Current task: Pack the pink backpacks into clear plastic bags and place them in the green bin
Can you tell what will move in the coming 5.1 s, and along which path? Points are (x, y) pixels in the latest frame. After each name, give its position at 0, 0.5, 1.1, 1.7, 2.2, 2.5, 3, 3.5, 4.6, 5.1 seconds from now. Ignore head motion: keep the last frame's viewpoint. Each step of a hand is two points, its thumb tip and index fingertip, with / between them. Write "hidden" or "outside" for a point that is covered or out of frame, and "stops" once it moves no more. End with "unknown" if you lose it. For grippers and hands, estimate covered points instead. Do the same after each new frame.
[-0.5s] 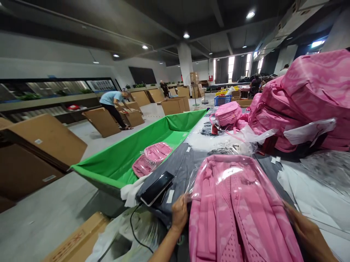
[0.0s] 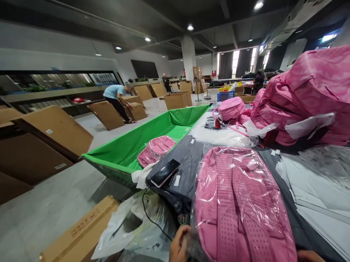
pink backpack: (241, 207) (235, 186) (233, 161) stops
clear plastic bag: (239, 200) (235, 185) (228, 166) (224, 169) (227, 167) (224, 169) (236, 167) (235, 168) (233, 183) (237, 177)
white tissue paper strip: hidden hidden (256, 213) (266, 216) (270, 235) (269, 243) hidden hidden hidden hidden
left hand: (190, 229)/(193, 237) (213, 202)/(213, 199) (236, 205)/(236, 202) (264, 217)/(266, 214) (274, 226)/(271, 228) (267, 233)/(266, 236) (260, 177)/(264, 176) (266, 178)/(268, 174) (174, 224)/(176, 213) (187, 201)/(187, 212)

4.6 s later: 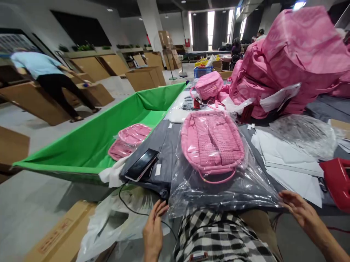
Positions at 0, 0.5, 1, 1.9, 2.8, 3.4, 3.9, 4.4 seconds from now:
clear plastic bag: (214, 160) (217, 154) (216, 154) (216, 148) (214, 146) (211, 145) (214, 146) (210, 147)
left hand: (160, 208)/(161, 198) (170, 186)/(172, 195) (167, 197)/(175, 194) (206, 180)/(199, 170) (206, 161)/(202, 167) (207, 161)/(201, 167) (212, 161)/(200, 167) (208, 161)/(200, 167)

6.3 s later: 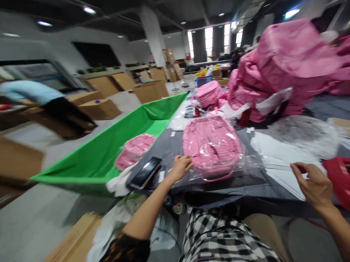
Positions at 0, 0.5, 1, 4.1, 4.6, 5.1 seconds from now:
clear plastic bag: (213, 148) (201, 152) (203, 152) (111, 164) stops
pink backpack: (298, 51) (298, 51) (298, 51) (281, 60) (258, 106) (223, 177)
right hand: (290, 165)/(291, 165) outside (346, 195)/outside (279, 76)/(285, 74) unknown

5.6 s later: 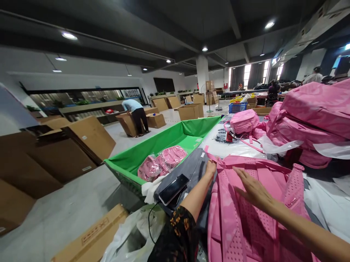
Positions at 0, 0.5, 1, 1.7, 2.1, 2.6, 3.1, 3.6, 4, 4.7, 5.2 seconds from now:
pink backpack: (257, 215) (262, 213) (256, 214) (258, 216) (253, 220) (255, 222) (256, 223) (252, 217) (253, 229) (258, 247) (261, 235)
left hand: (220, 155)/(218, 155) (218, 163)/(215, 161) (224, 154)/(224, 156) (290, 180)/(297, 176) (292, 186)/(296, 188) (293, 192)/(296, 192) (277, 211)/(282, 223) (235, 165)/(229, 158) (239, 171)/(237, 162) (241, 171)/(239, 164) (252, 178)/(244, 166)
right hand: (236, 185)/(229, 171) (239, 194)/(238, 196) unknown

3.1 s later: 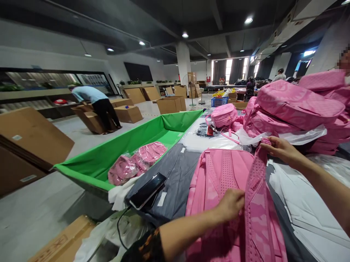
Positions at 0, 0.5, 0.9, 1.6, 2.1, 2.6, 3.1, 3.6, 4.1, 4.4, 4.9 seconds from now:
pink backpack: (232, 207) (230, 204) (231, 215) (235, 231) (237, 220) (236, 218) (225, 200) (231, 195) (230, 185) (232, 212) (235, 206)
left hand: (248, 198)/(252, 207) (213, 159)/(208, 152) (217, 164)/(216, 155) (220, 163)/(218, 157) (230, 169)/(222, 158) (228, 165)/(228, 159) (232, 187)/(233, 185) (234, 206)/(233, 200) (229, 192)/(226, 176) (228, 230)/(224, 197) (231, 181)/(226, 166)

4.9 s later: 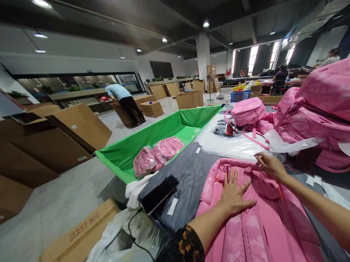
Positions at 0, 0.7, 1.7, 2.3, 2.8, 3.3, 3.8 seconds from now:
clear plastic bag: (232, 142) (232, 141) (235, 146) (264, 219) (263, 230) (243, 212) (229, 196)
left hand: (261, 204)/(252, 180) (255, 202)/(250, 180) (261, 186)/(253, 172) (237, 201)/(243, 221) (248, 249)/(242, 254) (221, 244)/outside (188, 208)/(189, 206)
right hand: (254, 160)/(251, 160) (242, 147)/(244, 149) (295, 147)/(297, 153) outside unknown

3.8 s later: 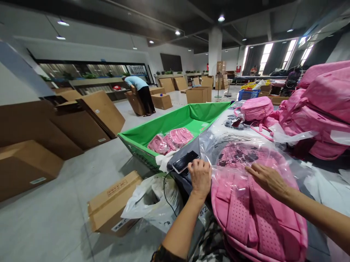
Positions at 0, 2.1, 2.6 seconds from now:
pink backpack: (256, 204) (244, 209) hidden
clear plastic bag: (241, 156) (256, 183) hidden
left hand: (210, 166)/(211, 165) (199, 211)/(201, 201) unknown

